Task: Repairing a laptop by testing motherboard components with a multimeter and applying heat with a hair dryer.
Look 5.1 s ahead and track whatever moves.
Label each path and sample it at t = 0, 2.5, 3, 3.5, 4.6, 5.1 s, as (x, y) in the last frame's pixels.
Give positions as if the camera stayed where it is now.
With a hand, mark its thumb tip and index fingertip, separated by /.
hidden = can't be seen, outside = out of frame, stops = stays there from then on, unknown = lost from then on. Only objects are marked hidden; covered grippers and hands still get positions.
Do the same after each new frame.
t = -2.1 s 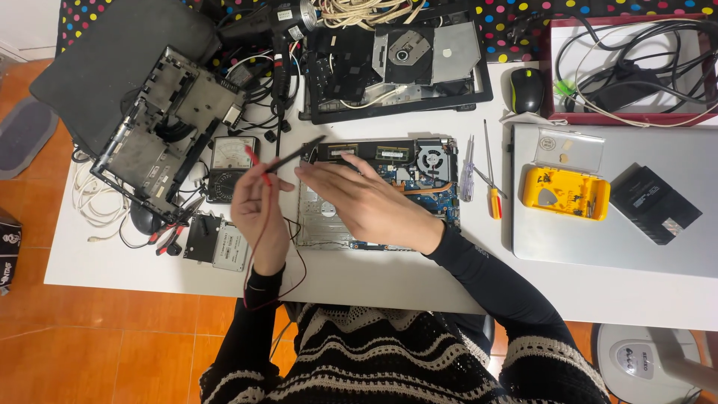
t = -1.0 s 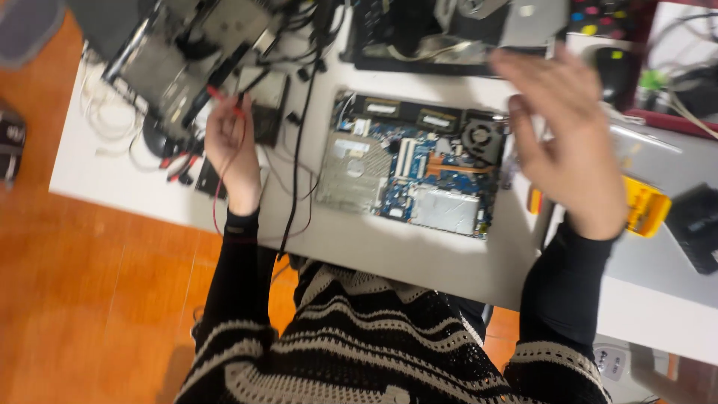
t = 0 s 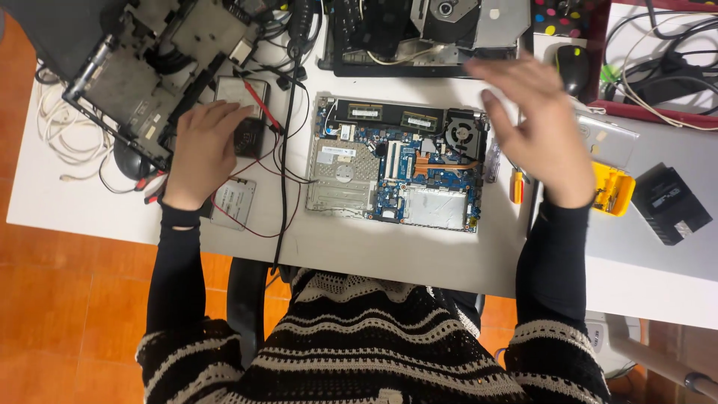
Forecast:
RAM stick with white label: (365, 112) (341, 67) (371, 78) (435, 103) hidden hidden
RAM stick with white label: (418, 120) hidden hidden (441, 109) hidden hidden
right hand: (490, 98)/(474, 72) (341, 78)/(342, 63) (369, 93)/(370, 73) (426, 115)/(434, 97) (490, 47)/(492, 54) (523, 27)/(522, 32)

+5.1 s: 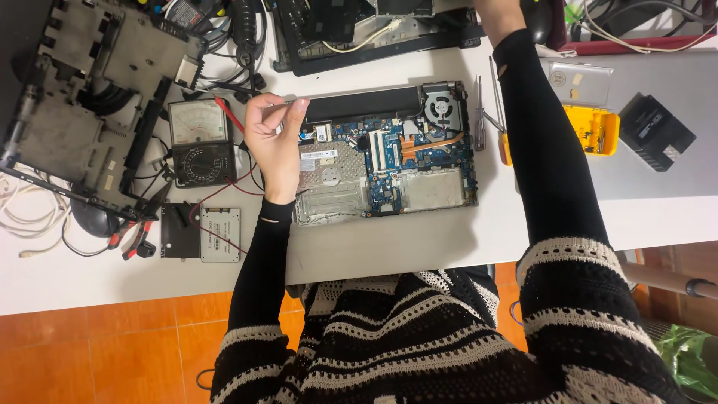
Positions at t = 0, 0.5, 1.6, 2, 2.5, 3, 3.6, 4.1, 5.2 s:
left hand: (303, 104)/(282, 101) (271, 106)/(271, 90) (307, 102)/(292, 88) (286, 90)/(276, 82) (257, 91)/(256, 79) (287, 103)/(279, 94) (280, 102)/(278, 110) (269, 100)/(270, 136) (286, 106)/(277, 108)
right hand: outside outside (446, 124)/(433, 113) (447, 122)/(433, 110) (445, 119)/(431, 109) (446, 120)/(435, 107) (458, 116)/(452, 98) (461, 114)/(459, 102) (474, 117)/(461, 101)

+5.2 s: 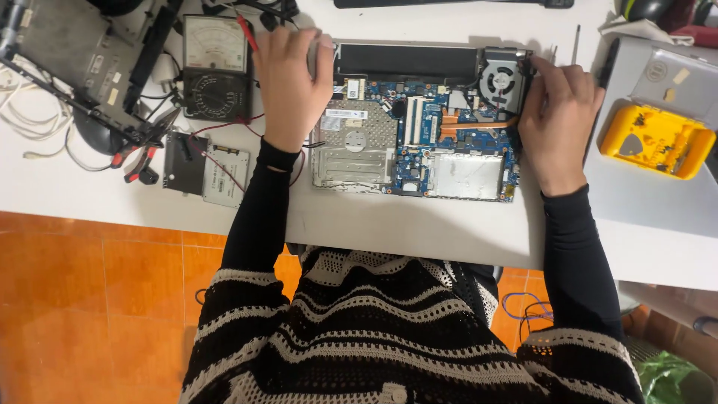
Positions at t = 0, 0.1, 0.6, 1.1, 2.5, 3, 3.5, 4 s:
black hair dryer: hidden hidden hidden hidden hidden (586, 148) (558, 155) (550, 147)
left hand: (328, 43)/(318, 44) (361, 65)/(344, 38) (411, 151)/(411, 98) (411, 154)/(409, 100) outside (428, 143)/(425, 78) (426, 143)/(423, 84) (426, 143)/(418, 85)
right hand: (546, 91)/(535, 69) (546, 93)/(536, 69) (549, 96)/(539, 69) (541, 71)/(539, 44) unknown

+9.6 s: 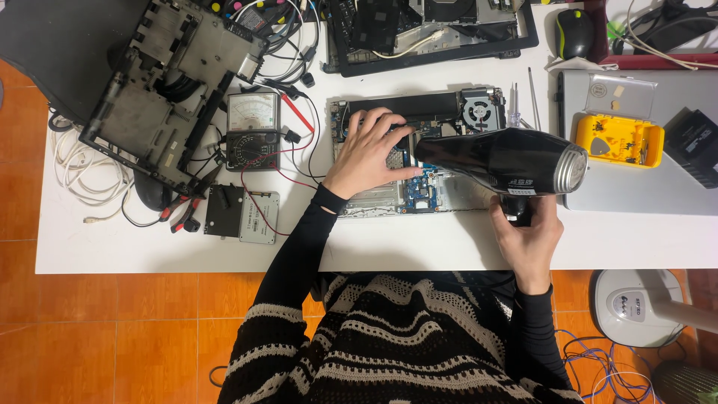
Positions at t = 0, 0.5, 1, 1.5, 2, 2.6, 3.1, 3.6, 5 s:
black hair dryer: (509, 160) (510, 161) (506, 160) (507, 171) (507, 166) (499, 142) (504, 143) (504, 148) (338, 31)
left hand: (420, 175)/(408, 132) (420, 176)/(408, 132) (420, 178)/(408, 132) (420, 177)/(407, 133) (414, 179)/(408, 133) (418, 176)/(407, 131) (418, 177)/(408, 132) (417, 177)/(407, 132) (170, 117)/(165, 90)
right hand: (494, 200)/(522, 178) (495, 200)/(525, 176) (495, 199)/(522, 177) (497, 209)/(521, 189) (497, 203)/(525, 180) (493, 191)/(520, 171) (496, 192)/(525, 170) (496, 196)/(521, 175) outside/(380, 2)

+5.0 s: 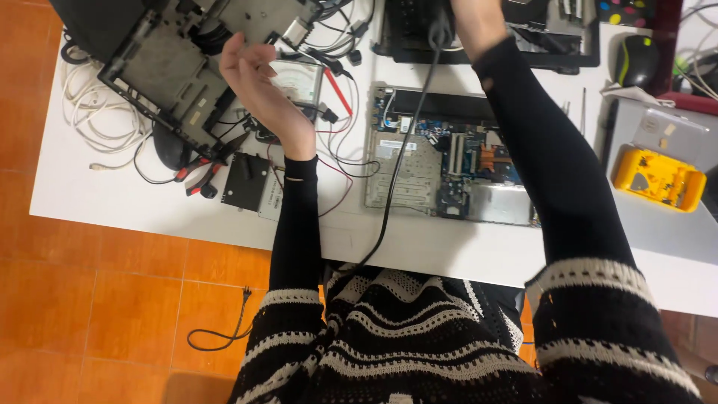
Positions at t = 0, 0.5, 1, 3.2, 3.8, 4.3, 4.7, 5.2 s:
red multimeter probe: (338, 92) (338, 92) (338, 92) hidden (479, 102) (487, 107) (479, 107) (474, 110)
black multimeter probe: (324, 59) (324, 59) (324, 59) (686, 113) (527, 131) (510, 139) (501, 147) (491, 149)
left hand: (244, 69)/(244, 39) (247, 84)/(236, 63) (208, 85)/(206, 74) unknown

